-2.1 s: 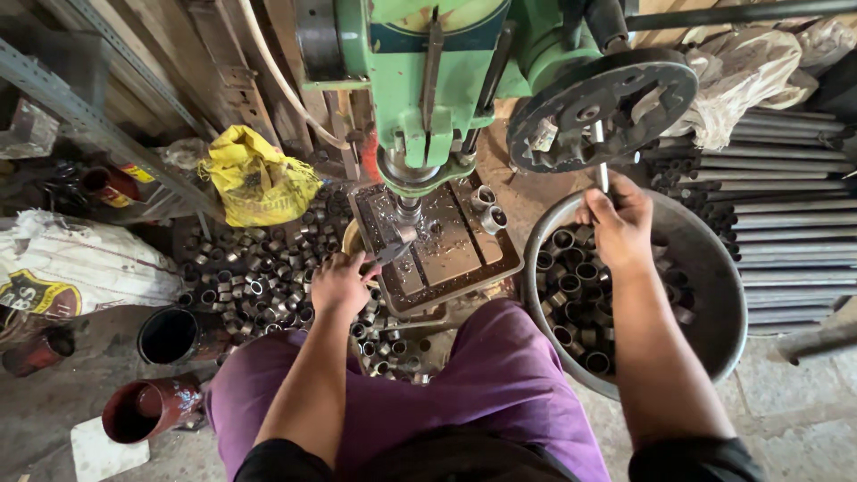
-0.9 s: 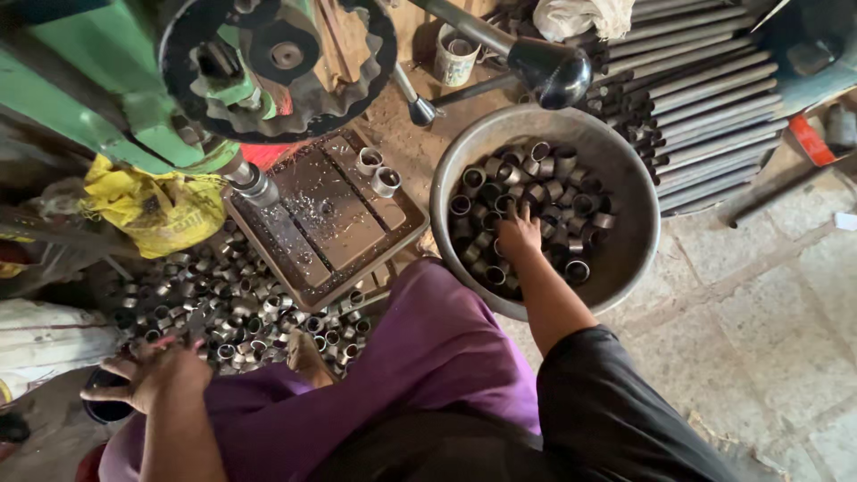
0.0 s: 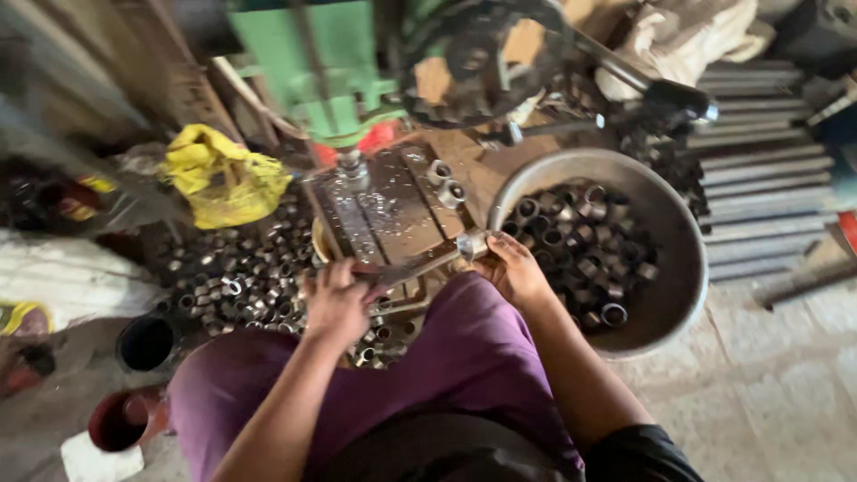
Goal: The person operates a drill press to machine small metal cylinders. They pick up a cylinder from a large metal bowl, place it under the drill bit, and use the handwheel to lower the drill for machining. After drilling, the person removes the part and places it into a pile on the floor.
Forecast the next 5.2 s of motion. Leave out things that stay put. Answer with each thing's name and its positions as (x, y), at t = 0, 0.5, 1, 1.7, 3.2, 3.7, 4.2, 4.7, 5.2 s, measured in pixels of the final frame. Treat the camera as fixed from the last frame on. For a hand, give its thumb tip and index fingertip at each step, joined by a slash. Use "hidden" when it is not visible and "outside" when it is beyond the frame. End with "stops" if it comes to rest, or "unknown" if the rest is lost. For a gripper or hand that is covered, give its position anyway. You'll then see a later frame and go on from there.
red-handled pliers: (388, 277) (385, 277) (370, 264) (346, 240) stops
black drill press handwheel with feed levers: (482, 60) (482, 60) (482, 60) (526, 65) (533, 67) (533, 67) (545, 64) (544, 67) (563, 72)
small hollow metal cylinder: (471, 245) (428, 245) (414, 237) (368, 213) stops
left hand: (367, 295)/(366, 292) (365, 293)/(373, 283) (345, 280)/(343, 261) (344, 250)/(331, 242) stops
right hand: (494, 239)/(482, 237) (443, 241)/(440, 234) (444, 241)/(449, 226) (607, 124)/(604, 93) (563, 145)/(557, 139) (550, 148)/(548, 136) (546, 148)/(546, 136) (541, 145)/(541, 142) (543, 127)/(541, 143)

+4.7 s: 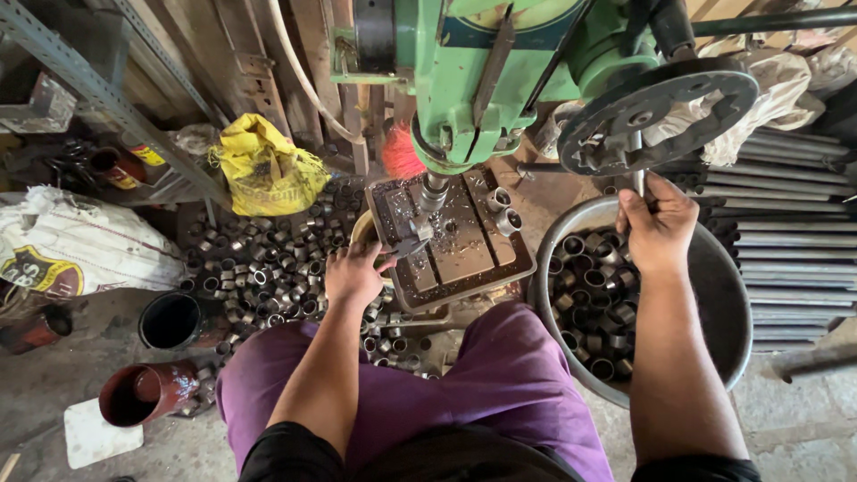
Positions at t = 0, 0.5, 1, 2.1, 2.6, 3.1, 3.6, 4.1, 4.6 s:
red-handled pliers: (399, 250) (398, 249) (398, 249) (397, 250) (387, 248) (393, 244) (376, 261) (296, 283) (411, 292)
black drill press handwheel with feed levers: (652, 116) (651, 120) (655, 125) (635, 120) (642, 115) stops
small hollow metal cylinder: (422, 229) (421, 227) (421, 228) (423, 229) (412, 222) (414, 217) (403, 234) hidden hidden
small hollow metal cylinder: hidden hidden hidden hidden hidden hidden hidden (608, 280) (522, 268)
left hand: (395, 260)/(382, 248) (392, 258)/(377, 247) (393, 257)/(378, 242) (389, 260)/(375, 247) (384, 257)/(371, 245) (375, 272)/(365, 253) (356, 290)/(353, 255) (308, 296)/(269, 286) (378, 324)/(393, 313)
right hand: (622, 188)/(621, 185) (614, 167)/(605, 182) (692, 12)/outside (617, 192)/(617, 193) (739, 240)/(855, 189) (680, 256)/(694, 246) (601, 297)/(602, 270) (595, 279)/(612, 285) (548, 257)/(521, 260)

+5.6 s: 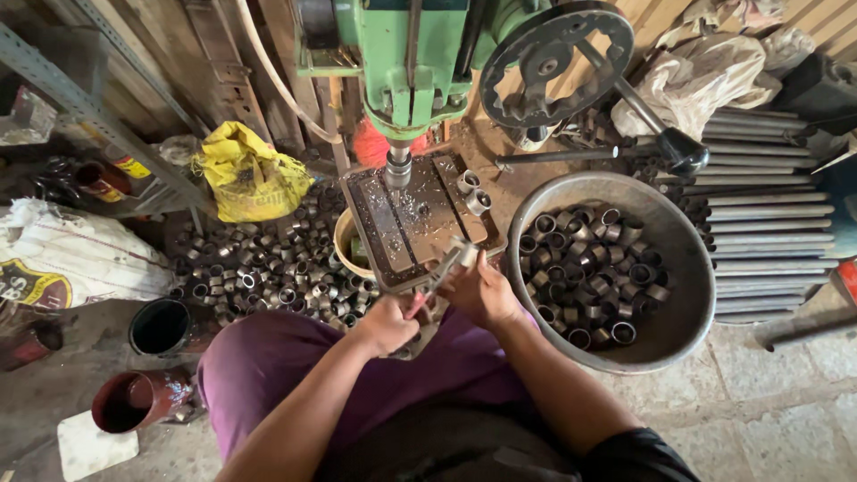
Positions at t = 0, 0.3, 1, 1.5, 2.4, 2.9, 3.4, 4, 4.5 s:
red-handled pliers: (428, 288) (391, 256) (380, 237) stops
black drill press handwheel with feed levers: (554, 66) (554, 66) (584, 84) (575, 81) (588, 81) (579, 82) (580, 81) (583, 88) (570, 76)
small hollow metal cylinder: (462, 252) (416, 232) (402, 215) stops
left hand: (411, 325)/(411, 314) (367, 277)/(368, 257) (375, 246)/(365, 235) (373, 247)/(361, 234) (373, 250)/(366, 237) (373, 247)/(367, 236) (367, 248)/(360, 243) (375, 250)/(363, 242) (373, 245)/(360, 239)
right hand: (488, 249)/(453, 238) (537, 227)/(529, 216) (598, 156)/(594, 152) (582, 155)/(583, 149) (581, 154)/(582, 145) (577, 150)/(581, 141) (577, 148)/(572, 157) outside (604, 143)/(603, 143)

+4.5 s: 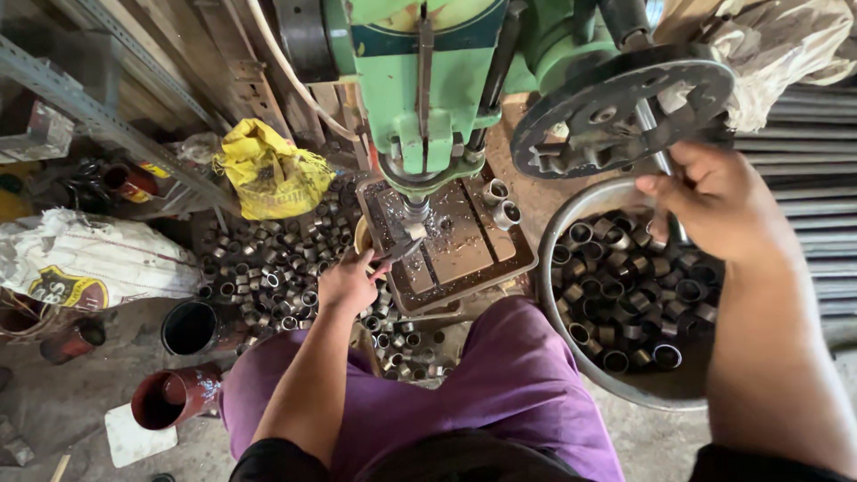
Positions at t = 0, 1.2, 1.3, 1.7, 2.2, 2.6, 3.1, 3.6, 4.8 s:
red-handled pliers: (392, 253) (396, 245) (398, 256) (366, 256) (278, 305) (280, 286) (402, 296) (431, 304) (393, 255)
black drill press handwheel with feed levers: (616, 111) (613, 129) (613, 129) (613, 129) (613, 129) (613, 129) (613, 129) (613, 129) (636, 117)
small hollow metal cylinder: (415, 229) (415, 213) (417, 231) (389, 229) hidden hidden hidden hidden hidden
small hollow metal cylinder: hidden hidden hidden hidden hidden (609, 280) (514, 281) (470, 280) (417, 232)
left hand: (385, 266)/(372, 258) (382, 282)/(373, 250) (383, 281)/(372, 253) (345, 292)/(342, 261) (289, 324)/(272, 309) (290, 297)/(264, 285) (375, 309)/(396, 303) (391, 325)/(406, 307) (386, 268)/(373, 258)
right hand: (651, 180)/(649, 178) outside (855, 272)/outside (660, 319)/(671, 314) (626, 304)/(635, 298) (633, 273)/(612, 277) (532, 260)/(515, 272) (482, 258)/(484, 282) (627, 197)/(634, 177)

